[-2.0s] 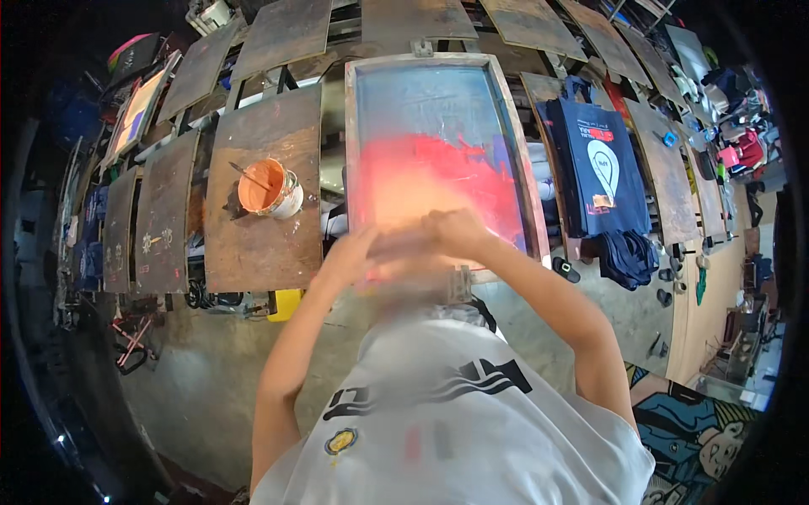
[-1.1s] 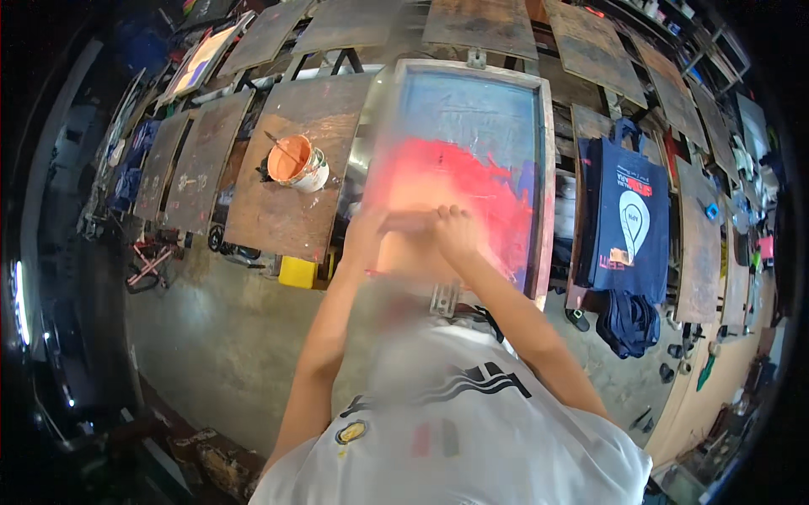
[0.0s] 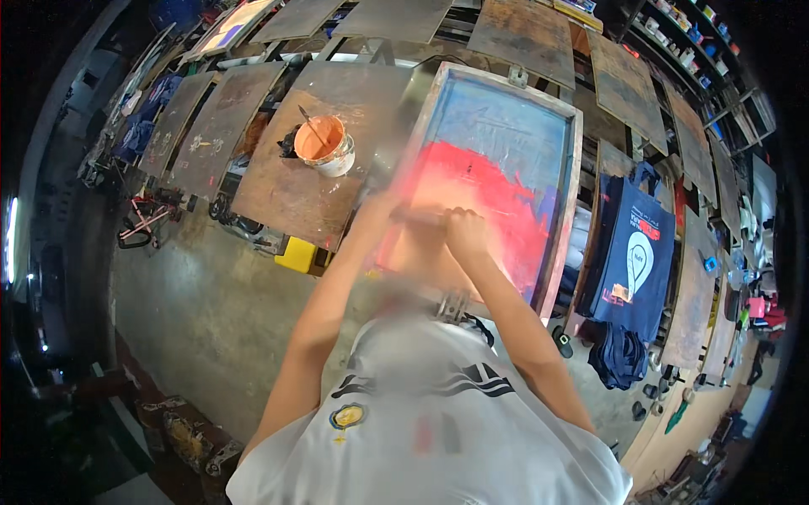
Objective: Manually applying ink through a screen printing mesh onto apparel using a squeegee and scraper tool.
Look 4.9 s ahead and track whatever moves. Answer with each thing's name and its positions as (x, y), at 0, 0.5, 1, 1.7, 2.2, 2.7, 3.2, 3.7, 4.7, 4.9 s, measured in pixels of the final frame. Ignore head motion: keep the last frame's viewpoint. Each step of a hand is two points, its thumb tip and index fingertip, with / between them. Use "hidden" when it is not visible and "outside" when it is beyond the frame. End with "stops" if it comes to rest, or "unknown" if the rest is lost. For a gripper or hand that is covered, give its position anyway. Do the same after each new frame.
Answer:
wooden-handled squeegee: (423, 220) (425, 217) (421, 210) (421, 265) (437, 218) (426, 237) (428, 250) (484, 220) (417, 205) (423, 207)
left hand: (398, 221)/(403, 204) (402, 218)/(402, 211) (401, 215)/(398, 204) (394, 269)/(396, 255) (418, 220)/(418, 200) (404, 242)/(410, 223) (415, 267)/(406, 248) (462, 205)/(482, 192) (409, 215)/(395, 194) (411, 216)/(398, 192)
right hand: (451, 226)/(452, 225) (453, 220)/(453, 220) (453, 211)/(454, 209) (444, 274)/(453, 268) (450, 243)/(465, 227) (454, 247)/(456, 244) (456, 246)/(456, 235) (478, 246)/(498, 238) (445, 207)/(445, 197) (450, 211)/(450, 198)

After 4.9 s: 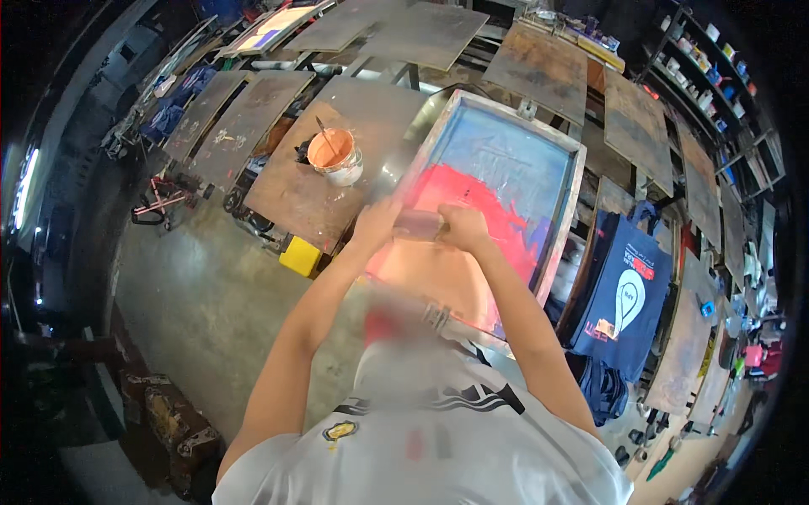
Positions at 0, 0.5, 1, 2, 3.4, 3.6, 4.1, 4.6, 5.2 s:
wooden-handled squeegee: (418, 223) (500, 252) (490, 254) (484, 250) (460, 236) (437, 226) (485, 257) (447, 230) (439, 224)
left hand: (406, 231)/(397, 207) (483, 237)/(506, 226) (475, 243)/(496, 230) (469, 238)/(484, 220) (446, 229)/(456, 210) (423, 220)/(429, 201) (472, 248)/(485, 230) (431, 225)/(446, 206) (426, 223)/(428, 198)
right hand: (443, 230)/(446, 218) (490, 279)/(508, 277) (483, 278)/(502, 282) (478, 275)/(499, 272) (464, 262)/(484, 257) (447, 250)/(463, 240) (484, 283)/(506, 280) (443, 256)/(471, 251) (450, 249)/(468, 232)

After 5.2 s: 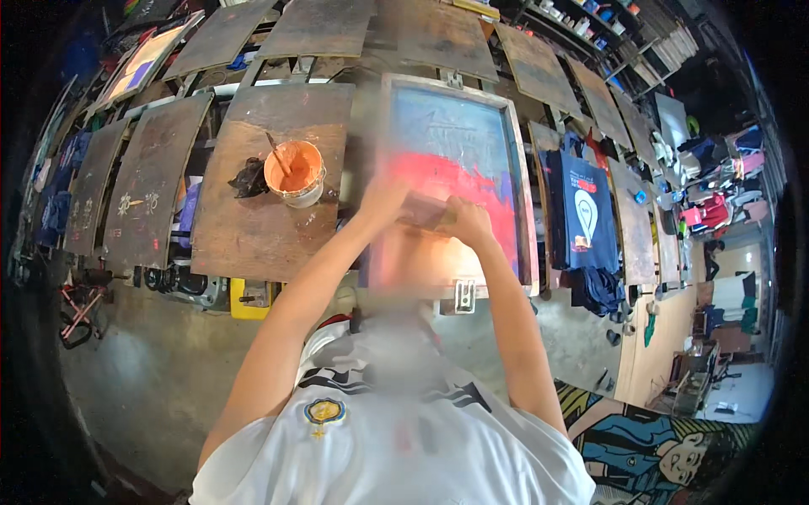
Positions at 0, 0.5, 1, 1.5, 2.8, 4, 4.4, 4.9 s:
wooden-handled squeegee: (423, 210) (412, 202) (389, 247) (412, 255) (417, 228) (419, 242) (415, 270) (410, 255)
left hand: (411, 213)/(406, 189) (403, 214)/(388, 196) (393, 261)/(369, 252) (399, 265)/(389, 242) (403, 232)/(396, 215) (397, 256)/(390, 236) (393, 277)/(385, 263) (392, 261)/(385, 247)
right hand: (441, 229)/(451, 208) (433, 205)/(434, 184) (412, 233)/(403, 221) (442, 261)/(444, 244) (436, 234)/(444, 231) (434, 255)/(442, 248) (436, 271)/(437, 266) (431, 261)/(437, 253)

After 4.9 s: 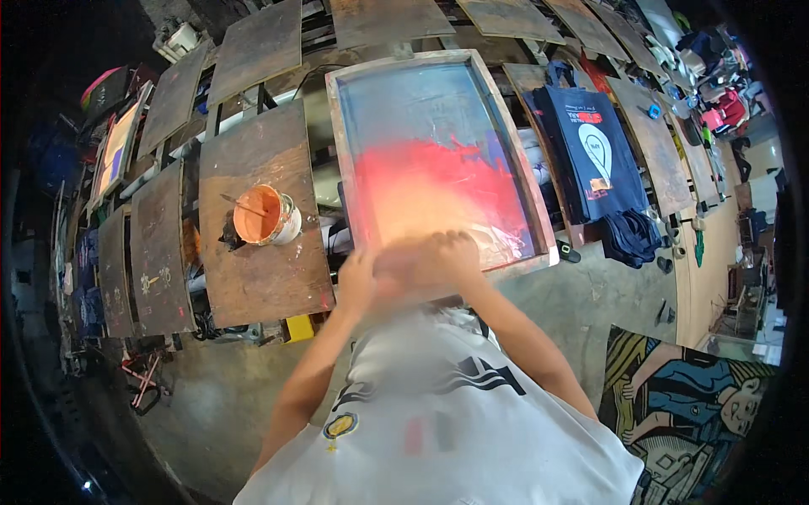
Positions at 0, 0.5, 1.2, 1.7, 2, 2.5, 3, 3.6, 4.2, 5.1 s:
wooden-handled squeegee: (404, 258) (402, 245) (412, 274) (412, 271) (408, 261) (408, 260) (409, 260) (412, 274) (398, 211) (393, 216)
left hand: (387, 270)/(375, 258) (384, 256)/(369, 247) (388, 287)/(382, 278) (380, 288)/(383, 277) (374, 272)/(379, 263) (376, 273)/(379, 263) (377, 271)/(381, 262) (386, 289)/(388, 283) (378, 222)/(375, 205) (389, 230)/(371, 220)
right hand: (430, 256)/(433, 247) (427, 244)/(431, 235) (437, 271)/(438, 266) (438, 268)/(440, 264) (434, 256)/(435, 252) (433, 260)/(436, 254) (435, 255)/(435, 249) (439, 270)/(440, 265) (424, 212)/(430, 205) (419, 211)/(419, 205)

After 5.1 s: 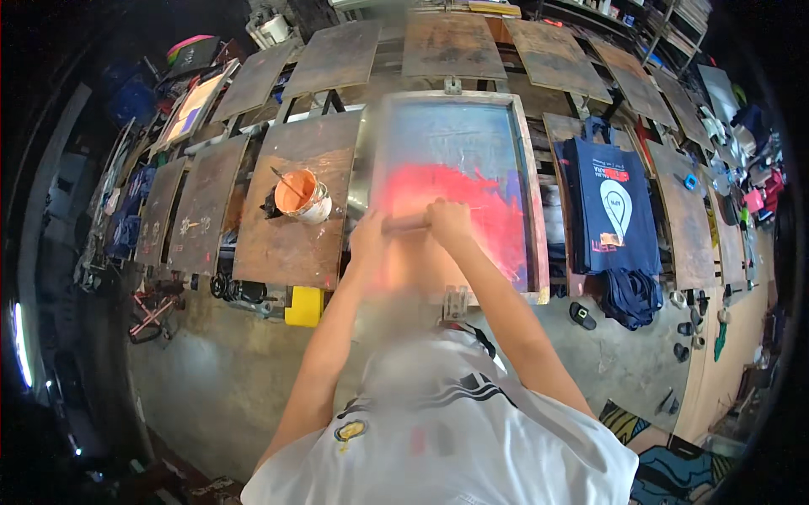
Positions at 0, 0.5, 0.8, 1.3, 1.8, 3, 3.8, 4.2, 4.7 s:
wooden-handled squeegee: (406, 223) (409, 283) (414, 262) (457, 222) (410, 199) (448, 200) (395, 217) (406, 231) (463, 201)
left hand: (398, 234)/(385, 221) (389, 294)/(385, 283) (403, 268)/(395, 251) (439, 207)/(457, 192) (398, 207)/(395, 182) (431, 205)/(440, 179) (394, 231)/(373, 218) (393, 236)/(376, 219) (447, 202)/(452, 176)
right hand: (431, 226)/(432, 221) (437, 278)/(439, 275) (441, 265)/(441, 260) (457, 246)/(475, 239) (431, 213)/(437, 203) (459, 225)/(470, 209) (420, 215)/(419, 201) (429, 232)/(430, 220) (476, 221)/(490, 213)

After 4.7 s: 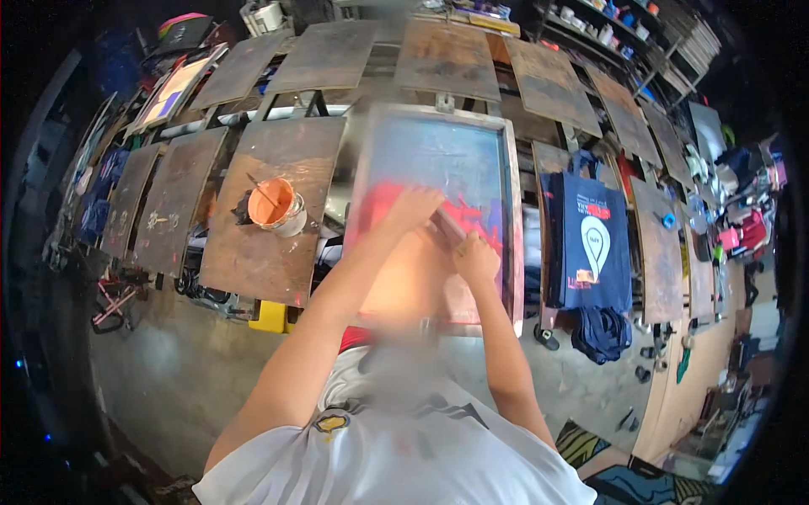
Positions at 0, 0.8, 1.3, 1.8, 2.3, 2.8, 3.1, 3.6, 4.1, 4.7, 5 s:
wooden-handled squeegee: (446, 229) (383, 253) (463, 242) (426, 256) (430, 250) (447, 268) (422, 258) (415, 265) (389, 285) (407, 274) (417, 298)
left hand: (430, 227)/(439, 201) (376, 262)/(356, 244) (444, 240)/(451, 214) (410, 257)/(423, 229) (413, 253)/(418, 229) (432, 262)/(449, 244) (410, 249)/(424, 234) (396, 275)/(398, 246) (373, 299)/(369, 274) (392, 288)/(387, 263) (404, 310)/(398, 287)
right hand: (458, 250)/(472, 244) (405, 263)/(410, 244) (468, 268)/(486, 257) (427, 284)/(446, 277) (438, 274)/(456, 269) (436, 293)/(463, 292) (408, 285)/(436, 284) (432, 282)/(443, 262) (410, 287)/(412, 279) (424, 287)/(431, 264) (437, 313)/(439, 287)

